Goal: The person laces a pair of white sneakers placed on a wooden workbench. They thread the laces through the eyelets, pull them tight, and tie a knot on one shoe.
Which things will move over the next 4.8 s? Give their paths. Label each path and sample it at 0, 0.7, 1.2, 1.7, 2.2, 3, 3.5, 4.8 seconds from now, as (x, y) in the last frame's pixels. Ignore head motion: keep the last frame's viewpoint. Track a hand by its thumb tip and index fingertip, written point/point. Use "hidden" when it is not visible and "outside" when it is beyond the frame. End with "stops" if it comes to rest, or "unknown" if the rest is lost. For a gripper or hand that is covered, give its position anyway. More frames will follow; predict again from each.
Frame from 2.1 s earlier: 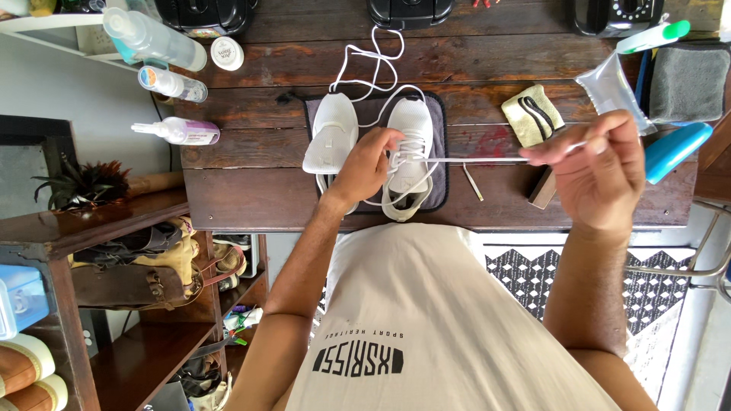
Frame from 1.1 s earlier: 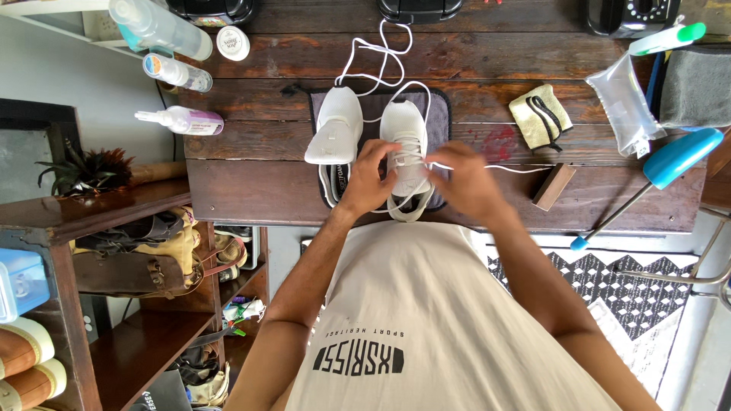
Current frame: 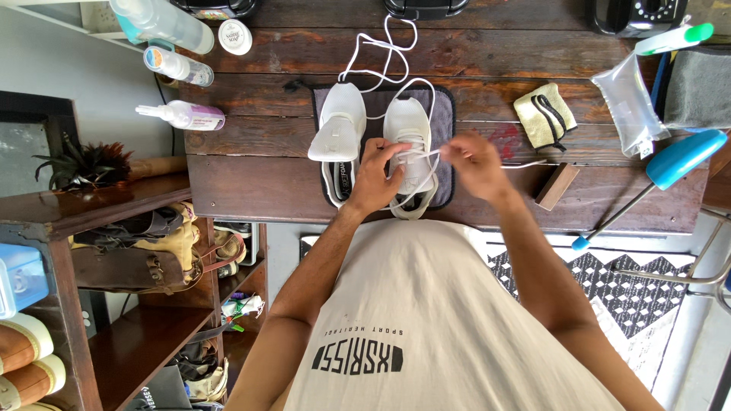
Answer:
white shoelace: (432, 153) (451, 163) (456, 154) (450, 153) (444, 149) (436, 155) (440, 155) (418, 159)
left hand: (401, 167)/(409, 144) (434, 165)/(435, 174) (429, 155)/(428, 169) (445, 156)/(442, 163) (429, 165)/(427, 165) (429, 167)/(427, 168) (416, 189)/(414, 204) (412, 175)/(413, 173)
right hand: (440, 150)/(443, 160) (474, 163)/(471, 164) (491, 153)/(488, 154) (467, 153)/(465, 151) (444, 152)/(447, 153) (435, 160)/(435, 161) (434, 162)/(436, 163) (400, 120)/(407, 94)

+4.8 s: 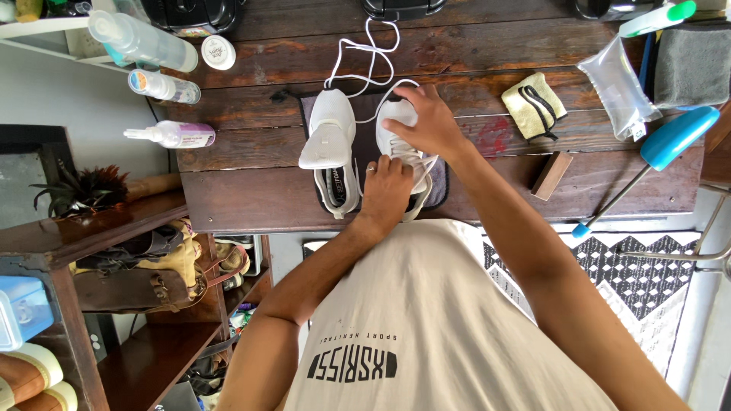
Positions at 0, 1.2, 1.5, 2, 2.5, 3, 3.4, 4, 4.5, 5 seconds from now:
white shoelace: (409, 159) (396, 166) (400, 182) (401, 164) (412, 169) (398, 172) (423, 165) (409, 170) (390, 163) (387, 159)
left hand: (405, 175)/(405, 173) (380, 174)/(384, 163) (390, 183)/(397, 176) (365, 194)/(371, 188) (365, 189)/(375, 172) (382, 189)/(395, 184) (395, 186)/(398, 177) (375, 173)/(376, 166) (376, 172)/(374, 171) (380, 180)/(376, 175)
right hand: (387, 121)/(392, 94) (396, 141)/(396, 150) (391, 162)/(382, 159) (425, 144)/(425, 157) (456, 153)/(455, 142) (397, 171)/(402, 192) (447, 150)/(452, 168) (443, 173)/(434, 167) (391, 179)/(393, 177) (384, 179)/(387, 176)

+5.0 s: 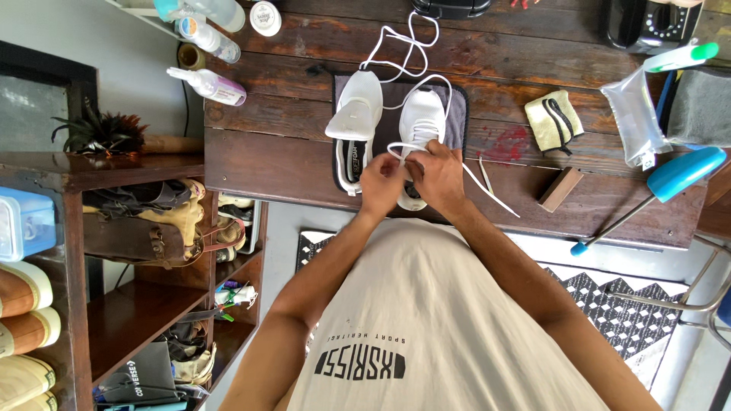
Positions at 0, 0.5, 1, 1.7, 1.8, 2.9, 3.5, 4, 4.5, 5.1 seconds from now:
white shoelace: (411, 146) (422, 152) (448, 173) (436, 155) (436, 153) (426, 155) (421, 157) (420, 152) (462, 152) (476, 149)
left hand: (401, 164)/(398, 159) (399, 172)/(399, 155) (401, 176)/(403, 160) (426, 165)/(427, 160) (428, 163)/(429, 160) (417, 175)/(410, 159) (408, 192)/(397, 189) (399, 166)/(413, 148) (460, 149)/(458, 164) (485, 151)/(480, 165)
right hand: (406, 163)/(409, 161) (439, 167)/(442, 169) (507, 193)/(506, 196) (432, 179)/(437, 173) (433, 178)/(439, 174) (438, 174)/(441, 173) (430, 156)/(427, 150) (431, 151)/(436, 164) (474, 152)/(473, 149) (483, 145)/(484, 149)

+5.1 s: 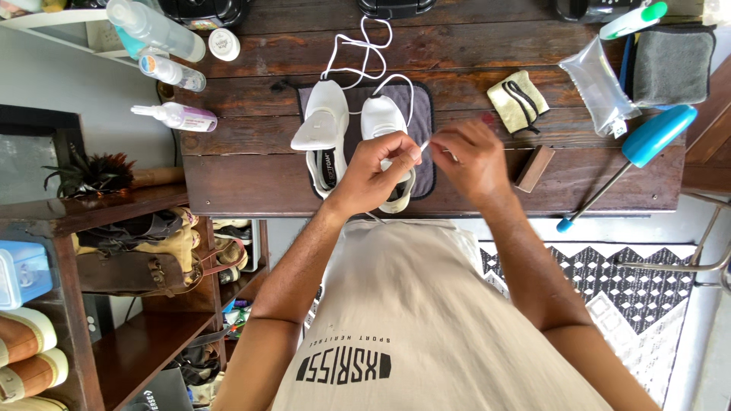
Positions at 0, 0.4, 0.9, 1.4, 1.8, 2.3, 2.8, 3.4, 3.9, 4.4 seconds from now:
white shoelace: (423, 146) (417, 143) (414, 152) (413, 154) (413, 154) (409, 156) (389, 182) (387, 167) (384, 151) (384, 151)
left hand: (419, 149)/(419, 162) (408, 163)/(406, 163) (406, 172)/(402, 164) (406, 170)/(404, 166) (405, 169)/(404, 166) (402, 170)/(401, 174) (350, 233)/(352, 229) (370, 185)/(363, 179) (387, 173)/(383, 172) (380, 176)/(379, 179)
right hand: (432, 141)/(432, 145) (420, 154)/(423, 153) (416, 155)/(421, 154) (416, 156)/(420, 155) (412, 158)/(416, 157) (408, 167)/(412, 160) (412, 167)/(413, 160) (407, 169)/(406, 160) (372, 122)/(378, 102) (362, 132)/(363, 93)

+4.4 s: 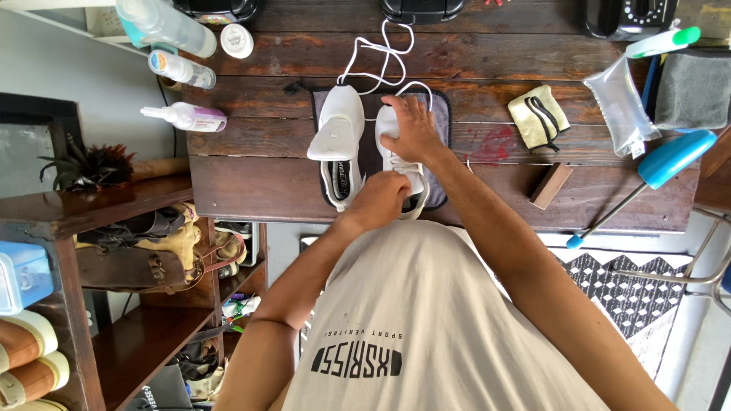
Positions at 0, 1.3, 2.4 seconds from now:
white shoelace: (401, 161) (401, 196) (378, 183)
left hand: (398, 188)/(398, 191) (388, 231)/(386, 215) (347, 195)/(347, 197)
right hand: (381, 140)/(383, 100) (425, 182)/(419, 185) (362, 183)/(362, 195)

